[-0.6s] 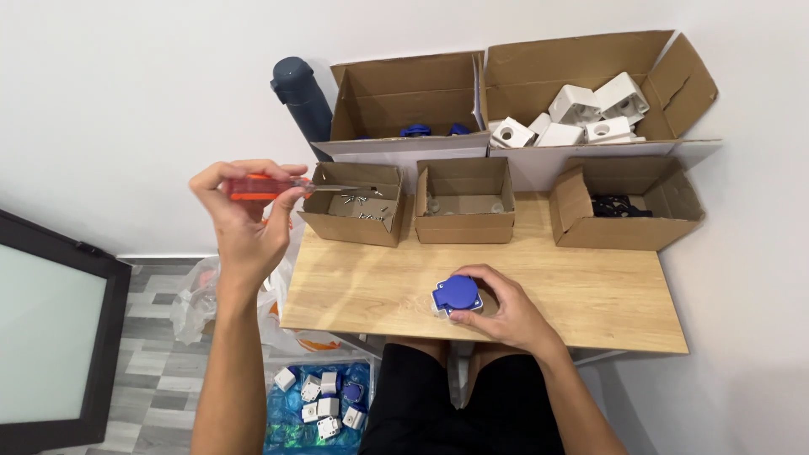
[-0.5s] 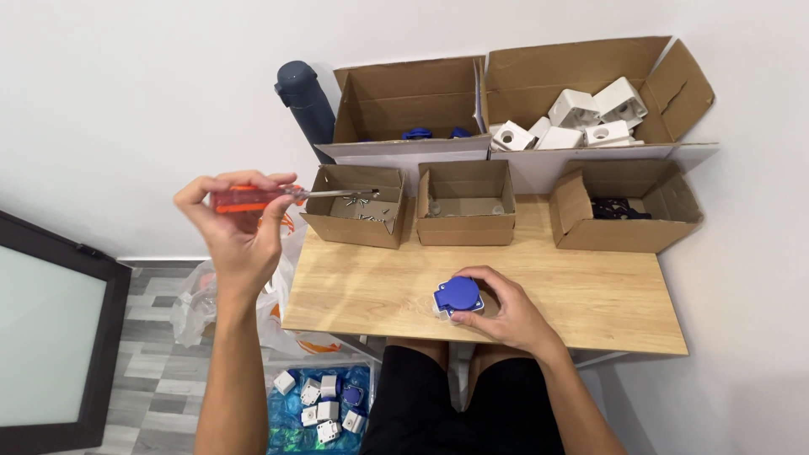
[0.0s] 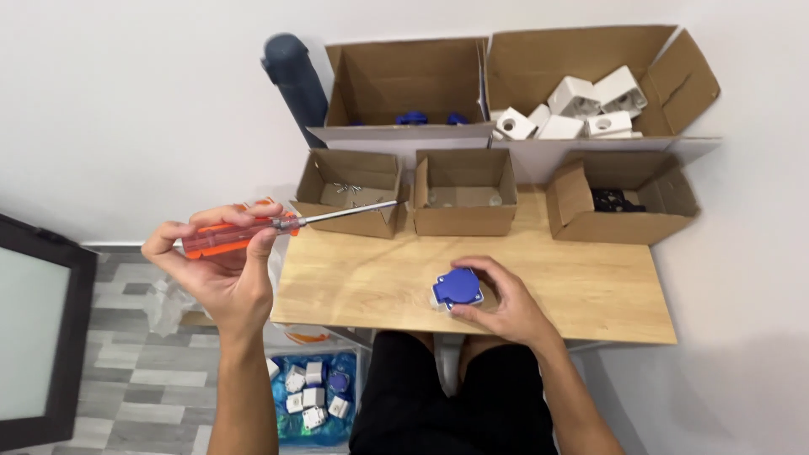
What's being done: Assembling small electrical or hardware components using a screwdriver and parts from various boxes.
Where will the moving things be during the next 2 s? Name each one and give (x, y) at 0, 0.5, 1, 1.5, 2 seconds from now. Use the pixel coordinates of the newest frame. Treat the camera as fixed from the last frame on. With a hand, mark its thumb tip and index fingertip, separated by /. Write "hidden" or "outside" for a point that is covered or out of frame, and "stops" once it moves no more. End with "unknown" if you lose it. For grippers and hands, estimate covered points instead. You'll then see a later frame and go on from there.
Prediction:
orange-handled screwdriver: (272, 226) (360, 328) (369, 339) (371, 338) (360, 340)
small metal screw: hidden (487, 326) (496, 343) (493, 349) (479, 351)
left hand: (272, 226)/(194, 232) (337, 328)/(290, 320) (346, 341)/(302, 330) (348, 337)/(306, 325) (355, 348)/(302, 321)
right hand: (452, 314)/(457, 267) (481, 345)/(497, 316) (495, 347)/(500, 343) (493, 354)/(498, 349) (478, 356)/(483, 351)

